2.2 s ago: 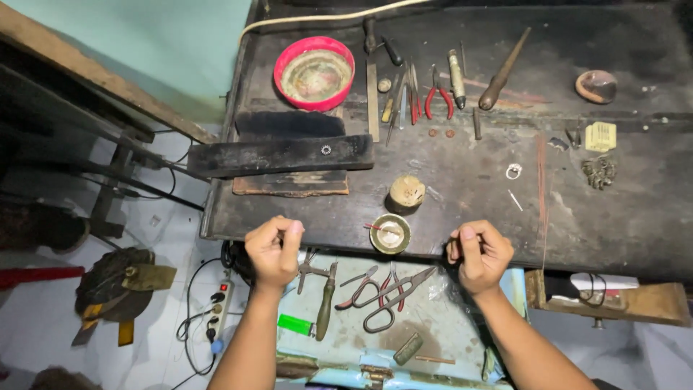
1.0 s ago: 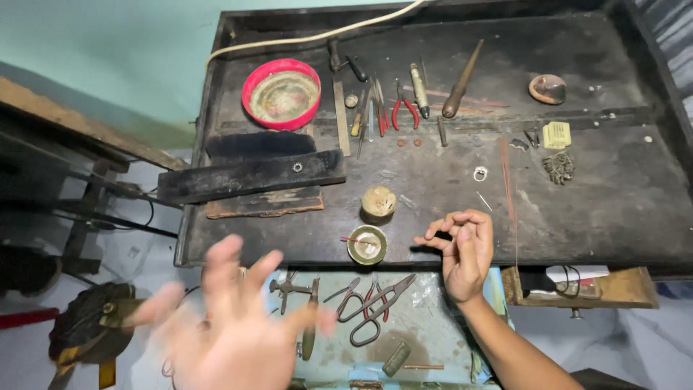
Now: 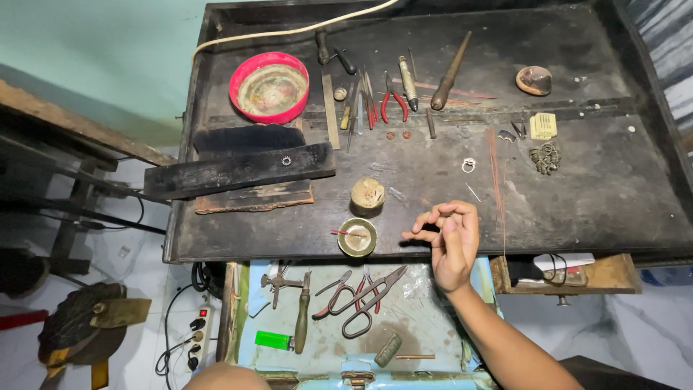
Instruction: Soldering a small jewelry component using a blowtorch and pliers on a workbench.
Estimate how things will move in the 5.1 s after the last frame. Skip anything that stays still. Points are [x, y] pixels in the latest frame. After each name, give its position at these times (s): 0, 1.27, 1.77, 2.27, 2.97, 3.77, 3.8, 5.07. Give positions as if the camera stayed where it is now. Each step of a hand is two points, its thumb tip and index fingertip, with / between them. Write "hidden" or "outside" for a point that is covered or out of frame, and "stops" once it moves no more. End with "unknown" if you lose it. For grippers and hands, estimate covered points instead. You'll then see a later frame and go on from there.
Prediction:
steel tweezers: [361, 108] [361, 108] [361, 108] [361, 108] hidden hidden hidden [260, 189]
left hand: [283, 7]/outside [196, 107]/[219, 61] unknown
right hand: [452, 221]/[445, 211] [441, 222]/[437, 212] [448, 222]/[440, 211] [446, 233]/[443, 228] [437, 222]/[433, 216] [430, 224]/[428, 218] [430, 224]/[428, 218] [438, 221]/[436, 216]

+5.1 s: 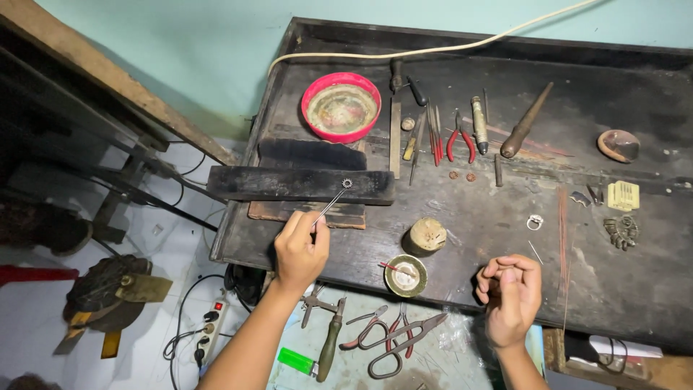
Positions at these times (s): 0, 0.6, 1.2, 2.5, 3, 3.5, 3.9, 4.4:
steel tweezers: [331, 204] [329, 202] [328, 185] [330, 114] [326, 175] [315, 195] [316, 196] [345, 251]
small round pronged jewelry setting: [348, 183] [347, 183] [346, 168] [339, 110] [339, 160] [332, 169] [336, 175] [374, 233]
left hand: [318, 218]/[323, 217] [316, 218]/[321, 216] [313, 195]/[319, 200] [318, 118]/[319, 125] [306, 186]/[311, 191] [291, 215]/[298, 213] [299, 209]/[307, 212] [316, 262]/[321, 257]
right hand: [506, 271]/[503, 265] [506, 271]/[502, 264] [504, 268]/[501, 261] [498, 265]/[494, 259] [500, 266]/[494, 259] [476, 272]/[481, 259] [467, 278]/[472, 265] [391, 265]/[398, 238]

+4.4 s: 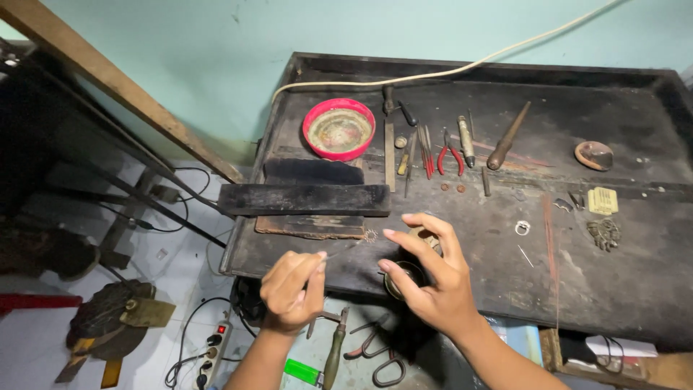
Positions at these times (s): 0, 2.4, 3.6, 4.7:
steel tweezers: [344, 248] [323, 257] [333, 254] [323, 260]
small round pronged jewelry setting: [370, 234] hidden [435, 283] [487, 251]
iron shears with loop handles: [384, 355] hidden hidden [408, 344]
left hand: [319, 261]/[323, 257] [315, 262]/[317, 259] [325, 259]/[325, 251] [377, 370]/[383, 355]

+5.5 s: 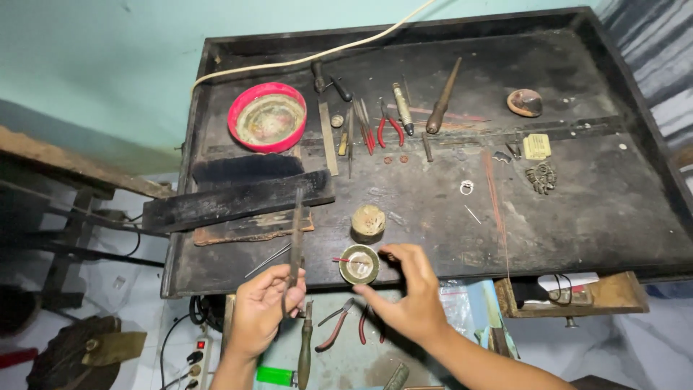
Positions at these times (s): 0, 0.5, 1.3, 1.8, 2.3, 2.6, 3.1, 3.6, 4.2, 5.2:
small round pronged jewelry setting: hidden hidden hidden hidden hidden hidden [417, 232] [415, 235] [410, 238] [417, 249]
iron shears with loop handles: [296, 255] [281, 243] [294, 250] [300, 248] [307, 257] [343, 272] [374, 279] stops
small metal cup with red brush: [358, 264] [362, 266] [494, 170] [503, 140] [502, 139] stops
left hand: [301, 294]/[300, 275] [296, 281]/[299, 267] [308, 283]/[310, 270] [313, 283]/[315, 271] [323, 292]/[321, 276] [354, 297]/[355, 284] [355, 310]/[357, 304] [355, 313]/[351, 298] [354, 314]/[346, 311] [347, 309]/[345, 291]
right hand: [359, 289]/[382, 250] [350, 285]/[372, 248] [477, 178]/[519, 154] [485, 143]/[524, 124] [486, 140]/[521, 124] [445, 195]/[440, 174] [425, 239]/[422, 226] [418, 244]/[421, 229] [415, 245]/[415, 232] [422, 254]/[424, 244]

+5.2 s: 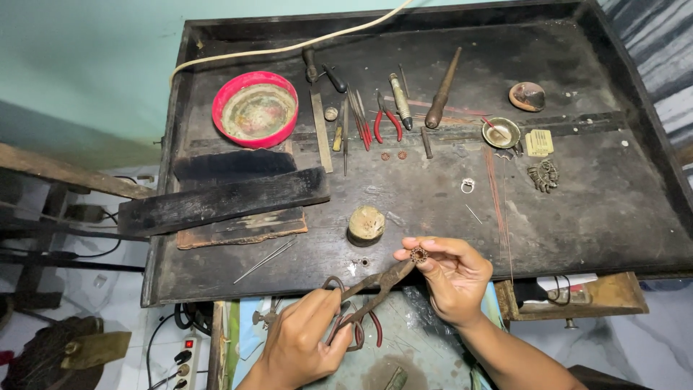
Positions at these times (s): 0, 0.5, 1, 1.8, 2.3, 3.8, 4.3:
left hand: [344, 319]/[341, 299] [346, 320]/[343, 306] [344, 321]/[340, 316] [345, 320]/[346, 304] [345, 320]/[344, 309] [342, 318]/[337, 305] [341, 323]/[333, 316]
right hand: [423, 260]/[426, 249] [420, 258]/[423, 245] [421, 260]/[424, 247] [426, 265]/[434, 261] [427, 260]/[435, 257] stops

